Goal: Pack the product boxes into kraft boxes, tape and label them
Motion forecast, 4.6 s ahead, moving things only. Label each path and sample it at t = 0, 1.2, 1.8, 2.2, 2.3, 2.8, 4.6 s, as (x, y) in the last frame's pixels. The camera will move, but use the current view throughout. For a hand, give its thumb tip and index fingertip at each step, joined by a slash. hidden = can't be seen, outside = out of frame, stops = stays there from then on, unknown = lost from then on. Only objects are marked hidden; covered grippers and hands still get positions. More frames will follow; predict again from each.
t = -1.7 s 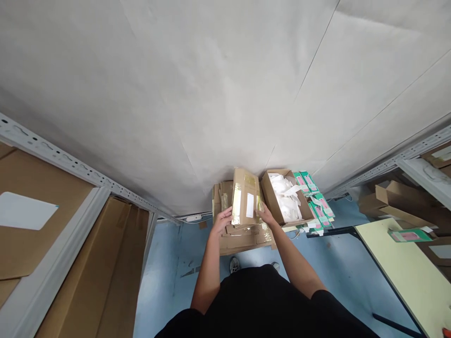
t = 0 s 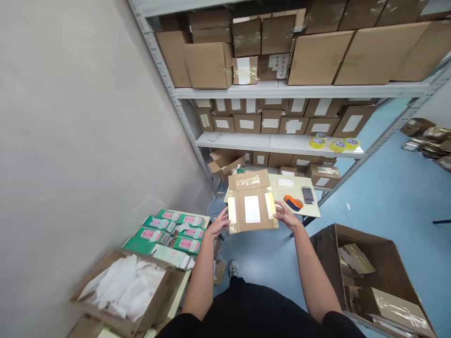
small kraft cardboard box: (252, 201) (262, 174) (263, 177) (273, 178) (272, 178) (265, 178) (261, 178)
left hand: (231, 222)/(230, 206) (248, 176)/(248, 172) (262, 180)/(260, 178) (265, 165)/(260, 164) (265, 163)/(260, 162) (254, 171)/(251, 171) unknown
right hand: (274, 216)/(273, 203) (277, 186)/(278, 181) (265, 195)/(265, 187) (277, 190)/(276, 188) (278, 191)/(277, 189) (278, 183)/(281, 182) (270, 182)/(275, 180)

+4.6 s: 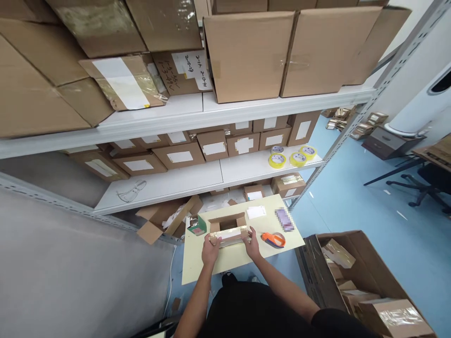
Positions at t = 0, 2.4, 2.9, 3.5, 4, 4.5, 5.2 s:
small kraft cardboard box: (229, 231) (240, 241) stops
orange and blue tape dispenser: (273, 239) (275, 228) (248, 235) (248, 233) (247, 236) (246, 238) (240, 235)
right hand: (244, 235)/(248, 225) (275, 233)/(275, 229) (249, 238)/(250, 234) (250, 237)/(250, 234) (250, 238)/(251, 235) (248, 241)/(249, 236) (242, 237)/(242, 234)

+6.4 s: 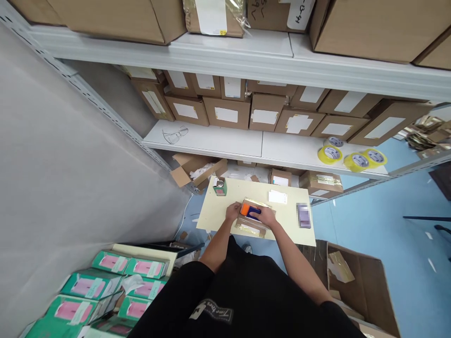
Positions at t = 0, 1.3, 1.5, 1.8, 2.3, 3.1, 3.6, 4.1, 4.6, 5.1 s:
small kraft cardboard box: (252, 219) (255, 217) (255, 216) (256, 215) (257, 215) (254, 202) (252, 212) (255, 208) (254, 216) (253, 218)
orange and blue tape dispenser: (250, 211) (276, 220) (275, 224) (290, 220) (291, 224) stops
left hand: (242, 205)/(242, 208) (243, 204)/(243, 209) (243, 204)/(242, 208) (242, 204)/(242, 201) (250, 207)/(245, 202) (238, 199)/(237, 197) (242, 216)/(234, 206) (243, 224)/(240, 212) (230, 213)/(233, 205) (249, 232)/(248, 224)
right hand: (250, 213)/(254, 209) (276, 223)/(281, 224) (276, 223)/(279, 225) (288, 224)/(287, 224) (267, 214)/(275, 213) (273, 207)/(273, 203) (263, 221)/(267, 213) (268, 227)/(272, 215) (275, 236)/(273, 220) (264, 223)/(259, 216)

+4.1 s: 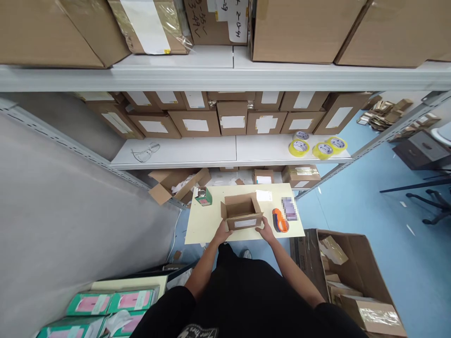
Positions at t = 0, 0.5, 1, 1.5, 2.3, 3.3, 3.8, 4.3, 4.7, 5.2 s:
small kraft cardboard box: (242, 211) (242, 219) (240, 221) (242, 222) (230, 233) outside outside outside outside outside
left hand: (232, 230)/(228, 218) (216, 221)/(218, 212) (239, 237)/(238, 229) (238, 236)/(237, 231) (222, 251)/(224, 249) outside outside outside outside outside
right hand: (257, 228)/(259, 215) (265, 235)/(261, 219) (251, 225)/(245, 219) (256, 233)/(257, 215) (234, 220)/(234, 221) outside/(108, 337) outside outside outside outside

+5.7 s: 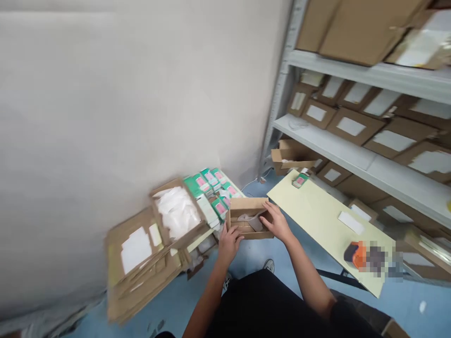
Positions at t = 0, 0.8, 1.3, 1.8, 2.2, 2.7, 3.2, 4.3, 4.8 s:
small kraft cardboard box: (250, 219) (326, 209) (319, 199) (318, 197) (318, 197) (318, 197) (318, 197) (326, 206) (314, 215)
green and pink product box: (301, 179) (301, 179) (301, 179) (298, 173) (297, 174) (307, 176) (319, 204) (316, 210) (304, 218)
white padding sheet: (252, 222) (366, 197) (335, 171) (330, 164) (330, 164) (330, 164) hidden hidden hidden
left hand: (242, 236)/(244, 235) (311, 213)/(312, 213) (305, 194)/(310, 193) (301, 172)/(300, 161) (299, 170)/(299, 164) (303, 162)/(303, 159) unknown
right hand: (262, 218)/(261, 204) (346, 218)/(352, 209) (326, 191)/(333, 187) (301, 171)/(304, 168) (299, 172)/(301, 169) (323, 179)/(323, 180) (340, 202)/(343, 206) (345, 222)/(352, 214) (338, 221)/(341, 210)

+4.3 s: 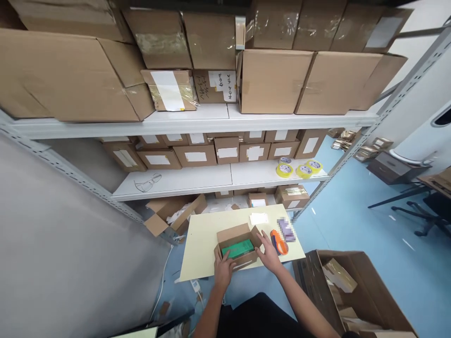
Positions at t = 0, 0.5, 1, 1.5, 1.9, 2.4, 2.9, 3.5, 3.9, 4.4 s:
small kraft cardboard box: (237, 248) (233, 282) outside outside outside outside outside outside (229, 292) (235, 246)
green and pink product box: (237, 250) (233, 281) outside outside outside outside outside outside (233, 290) (238, 248)
white padding sheet: hidden hidden hidden hidden outside outside outside outside (225, 297) (231, 249)
left hand: (233, 265)/(235, 264) (231, 307)/(232, 307) outside outside outside outside outside outside (231, 322)/(233, 317) (229, 264)/(231, 264)
right hand: (257, 248)/(256, 234) (251, 262)/(247, 247) outside outside outside outside outside outside (243, 275)/(237, 262) (254, 250)/(252, 237)

